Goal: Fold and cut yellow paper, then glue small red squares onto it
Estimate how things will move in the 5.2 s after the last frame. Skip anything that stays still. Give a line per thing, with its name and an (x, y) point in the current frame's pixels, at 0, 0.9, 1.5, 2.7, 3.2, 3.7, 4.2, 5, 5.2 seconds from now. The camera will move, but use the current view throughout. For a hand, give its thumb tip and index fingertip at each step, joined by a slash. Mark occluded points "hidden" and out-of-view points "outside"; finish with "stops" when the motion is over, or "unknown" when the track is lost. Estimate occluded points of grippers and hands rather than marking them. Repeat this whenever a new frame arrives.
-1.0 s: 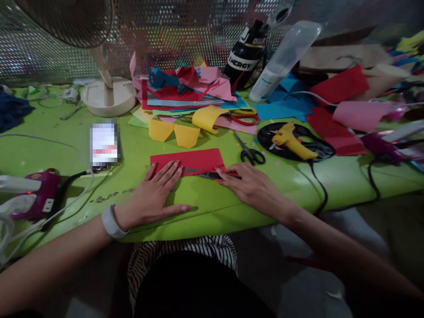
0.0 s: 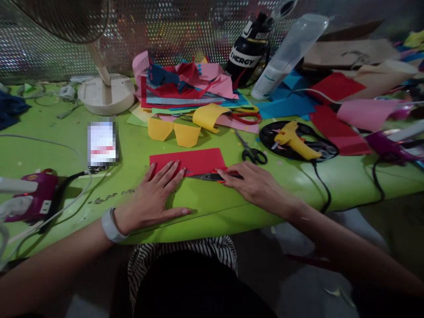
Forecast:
red rectangular paper sheet: (187, 163) (187, 163) (187, 163) hidden (199, 162) (199, 162) (199, 162) (189, 154) (185, 152)
red and silver utility knife: (216, 178) (209, 181) (199, 183) (205, 180) (201, 183) (197, 183) (198, 185) (245, 174) (255, 166)
left hand: (189, 214)/(188, 169) (176, 210)/(176, 167) (174, 216)/(173, 170) unknown
right hand: (229, 181)/(217, 173) (224, 184)/(212, 176) (216, 186)/(206, 178) (220, 185)/(210, 176) (216, 187)/(205, 178) (211, 187)/(201, 178) (207, 188)/(199, 180) (245, 177)/(231, 166) (249, 169)/(236, 157)

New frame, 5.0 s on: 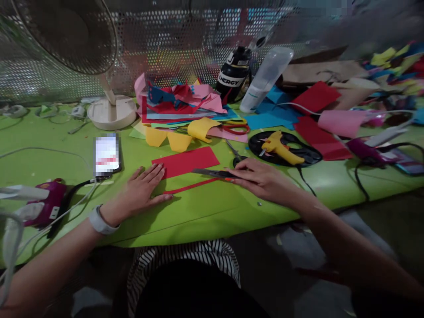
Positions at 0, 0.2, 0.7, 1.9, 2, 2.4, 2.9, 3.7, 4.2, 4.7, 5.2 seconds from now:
red rectangular paper sheet: (185, 163) (182, 161) (179, 165) (173, 150) stops
red and silver utility knife: (222, 175) (227, 168) (244, 142) (251, 152) stops
thin red paper strip: (191, 186) (191, 186) (191, 186) (188, 177) (179, 172) (171, 171) (170, 172) (172, 175) (173, 177) (177, 182) (158, 187)
black-handled scissors: (237, 156) (237, 156) (237, 156) (240, 157) (240, 156) (239, 154) (219, 147) (207, 128) (208, 130) (198, 143) (201, 160)
left hand: (171, 198)/(168, 168) (168, 181)/(163, 157) (179, 181)/(177, 157) (184, 182)/(181, 183) (178, 177)/(176, 177) (171, 175)/(171, 175) (171, 176)/(169, 176) (172, 179)/(170, 181) (173, 181)/(171, 183) (189, 172)/(187, 176) (176, 170)/(176, 170)
right hand: (236, 182)/(223, 173) (238, 174)/(227, 165) (253, 148)/(250, 142) (244, 164)/(242, 154) unknown

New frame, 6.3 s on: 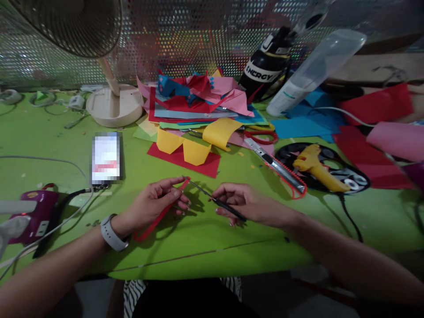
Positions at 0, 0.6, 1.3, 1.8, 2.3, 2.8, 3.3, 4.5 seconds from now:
left hand: (183, 191)/(188, 178) (183, 190)/(187, 177) (183, 190)/(187, 181) (183, 191)/(188, 181) (183, 191)/(188, 181) (180, 188)/(185, 181) (183, 190)/(185, 187) (181, 189)/(185, 185)
right hand: (212, 216)/(213, 203) (214, 216)/(214, 202) (215, 220)/(213, 205) (215, 219)/(215, 205) (215, 222)/(214, 206) (217, 222)/(215, 206) (215, 225)/(214, 207) (215, 221)/(215, 206)

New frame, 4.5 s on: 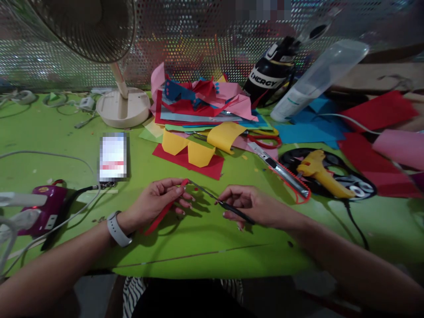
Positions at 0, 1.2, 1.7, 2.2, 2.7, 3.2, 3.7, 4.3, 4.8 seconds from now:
right hand: (219, 220)/(218, 206) (218, 221)/(218, 208) (219, 224)/(220, 209) (220, 226)/(219, 210) (219, 227)/(219, 210) (220, 226)/(220, 209) (218, 229)/(218, 212) (218, 228)/(218, 211) (219, 224)/(217, 208)

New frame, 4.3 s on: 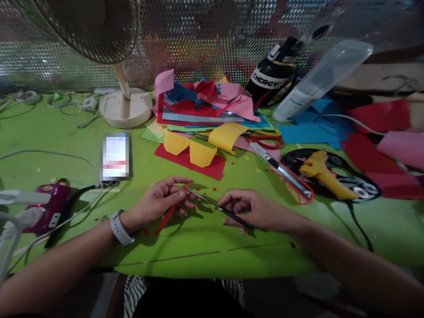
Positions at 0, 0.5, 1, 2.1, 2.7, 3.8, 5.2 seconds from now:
right hand: (220, 228)/(219, 211) (220, 223)/(219, 208) (220, 226)/(219, 209) (220, 219)/(219, 205) (219, 222)/(218, 208) stops

